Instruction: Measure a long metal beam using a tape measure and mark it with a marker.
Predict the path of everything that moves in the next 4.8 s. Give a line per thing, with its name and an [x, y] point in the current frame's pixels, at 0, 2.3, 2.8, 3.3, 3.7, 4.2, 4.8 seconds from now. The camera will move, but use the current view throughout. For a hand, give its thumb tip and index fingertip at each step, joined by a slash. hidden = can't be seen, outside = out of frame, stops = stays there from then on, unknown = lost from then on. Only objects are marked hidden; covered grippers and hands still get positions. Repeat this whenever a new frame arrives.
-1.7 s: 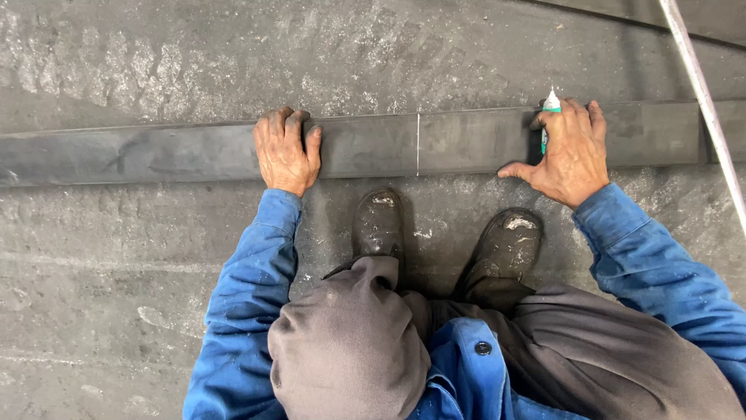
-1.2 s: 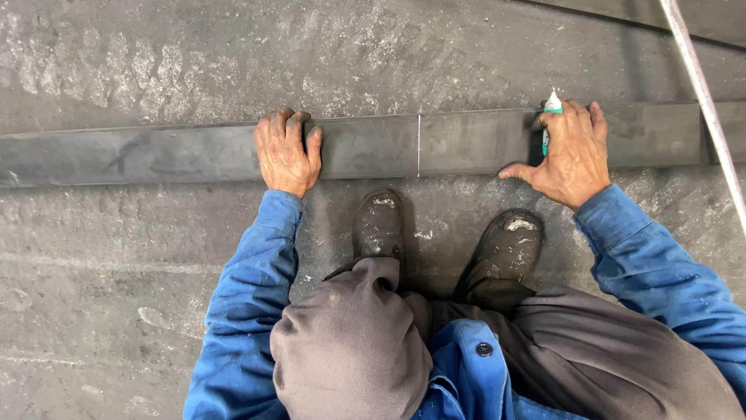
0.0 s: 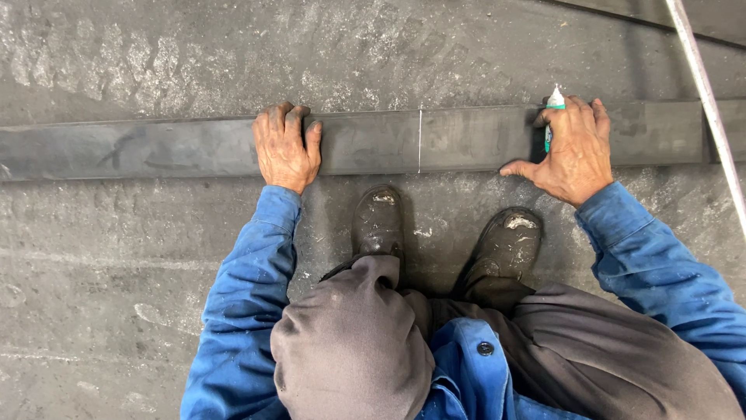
green and white marker pen: [554, 115] outside [688, 164] [659, 151] [727, 118] [723, 102] [717, 102]
white measuring tape strip: [711, 105] [652, 49] [615, 163] [477, 142] [524, 135] [534, 120] [532, 120]
right hand: [504, 175]/[542, 118] outside/[734, 157] [675, 179]/[660, 182] [640, 166]/[646, 167] [687, 131]/[700, 130] [665, 123]/[691, 118] [663, 123]/[684, 121]

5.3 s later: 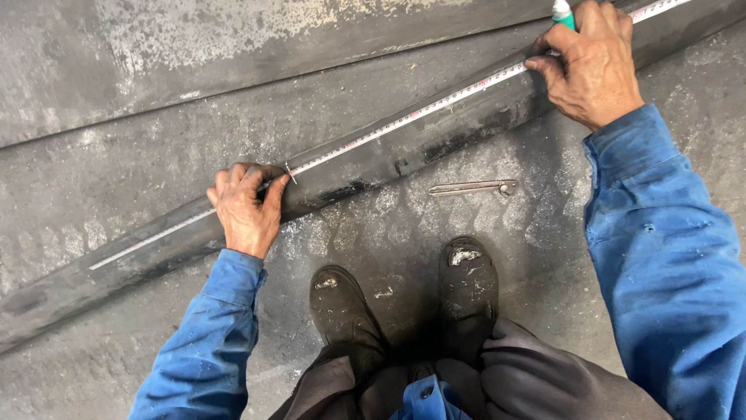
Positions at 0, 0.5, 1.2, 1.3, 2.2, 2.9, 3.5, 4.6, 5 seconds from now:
green and white marker pen: [564, 18] [577, 13] [563, 34] [558, 37] [577, 68] [544, 101] [527, 105] [525, 103] [566, 97]
white measuring tape strip: [396, 124] [389, 137] [384, 143] [380, 146] [386, 143] [379, 150] [377, 155] [378, 156] [382, 146]
left hand: [287, 180]/[278, 176] [286, 189]/[279, 185] [283, 191]/[276, 183] [283, 192]/[277, 184] [284, 193]/[276, 186] [285, 197]/[278, 191] [287, 198]/[280, 192] [288, 200]/[280, 194] [290, 194]/[279, 182]
right hand: [530, 61]/[545, 51] [556, 53]/[557, 42] [530, 79]/[541, 66] [525, 79]/[539, 68] [518, 97]/[560, 45] [516, 109]/[520, 94] [504, 116]/[506, 102] [503, 115]/[503, 103] [536, 111]/[550, 89]

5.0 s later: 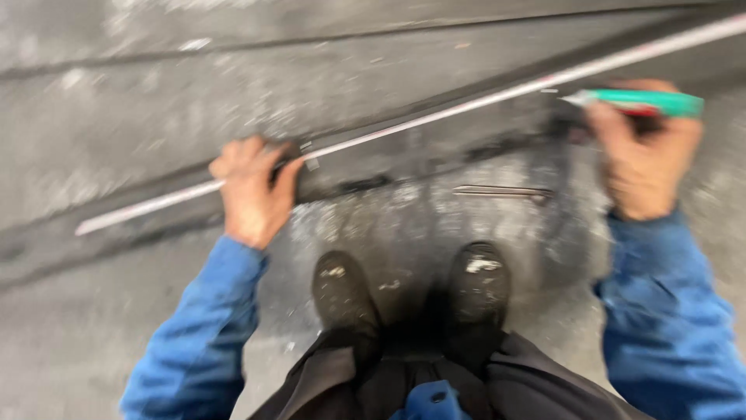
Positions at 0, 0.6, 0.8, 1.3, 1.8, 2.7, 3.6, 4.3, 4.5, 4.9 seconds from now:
green and white marker pen: [636, 104] [603, 122] [600, 121] [611, 130] [632, 129] [635, 96] [614, 76] [632, 78] [646, 78] [623, 91]
left hand: [303, 163]/[292, 147] [307, 158]/[302, 154] [307, 156]/[304, 151] [309, 155]/[306, 152] [309, 157]/[302, 153] [300, 156]/[293, 147] [303, 156]/[297, 147] [304, 157]/[297, 152] [301, 160]/[295, 156] [299, 161]/[295, 147]
right hand: [597, 113]/[620, 91] [591, 126]/[593, 109] [588, 128]/[591, 111] [592, 133]/[603, 117] [596, 125]/[606, 113] [608, 84]/[617, 68] [579, 83]/[600, 50] [605, 70]/[618, 38] [625, 77]/[633, 55] [584, 91]/[613, 61]

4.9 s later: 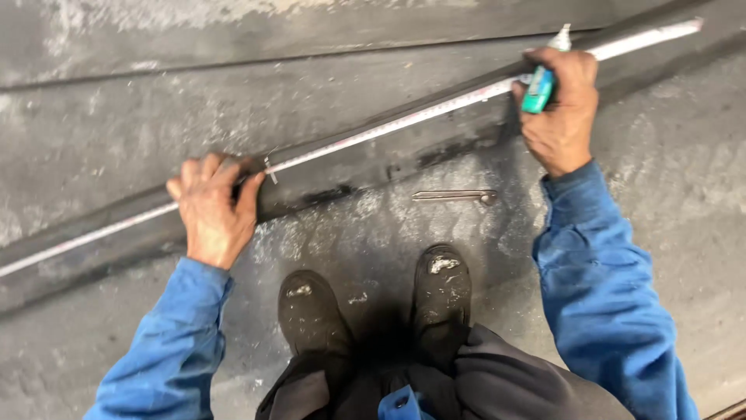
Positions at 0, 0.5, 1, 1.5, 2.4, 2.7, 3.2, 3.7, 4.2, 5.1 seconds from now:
green and white marker pen: [543, 81] [526, 92] [511, 82] [514, 80] [502, 247] [584, 266] [608, 253] [649, 237] [642, 291] outside
white measuring tape strip: [368, 135] [353, 117] [329, 110] [329, 112] [411, 58] [384, 75] [535, 143] outside outside outside
left hand: [259, 177]/[253, 164] [255, 168]/[246, 170] [257, 155]/[246, 153] [259, 155]/[246, 148] [265, 132]/[257, 122] [258, 126]/[246, 116] [438, 140]/[426, 128] [704, 168]/[691, 167] outside outside
right hand: [512, 84]/[531, 56] [486, 94]/[522, 60] [479, 100]/[503, 60] [483, 99]/[507, 59] [486, 244]/[499, 224] [562, 255]/[575, 246] [588, 257]/[594, 228] [635, 238]/[636, 231] [624, 294]/[631, 284] outside

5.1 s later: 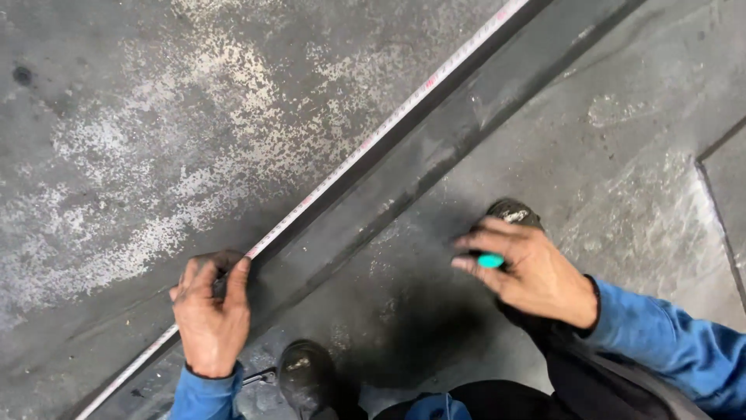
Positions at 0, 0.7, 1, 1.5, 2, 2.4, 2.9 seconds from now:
green and white marker pen: [488, 260] [544, 44] [509, 55] [487, 60] stops
white measuring tape strip: [332, 178] [347, 188] [346, 186] [350, 188] [346, 186] stops
left hand: [244, 265]/[240, 263] [250, 285]/[243, 284] [253, 281]/[246, 276] [253, 290]/[245, 287] [203, 317]/[195, 314] [192, 324]/[183, 319] [194, 329]/[187, 326]
right hand: [461, 265]/[454, 248] [522, 48]/[531, 26] [494, 63]/[496, 43] [474, 70]/[476, 61] [475, 77]/[477, 66] stops

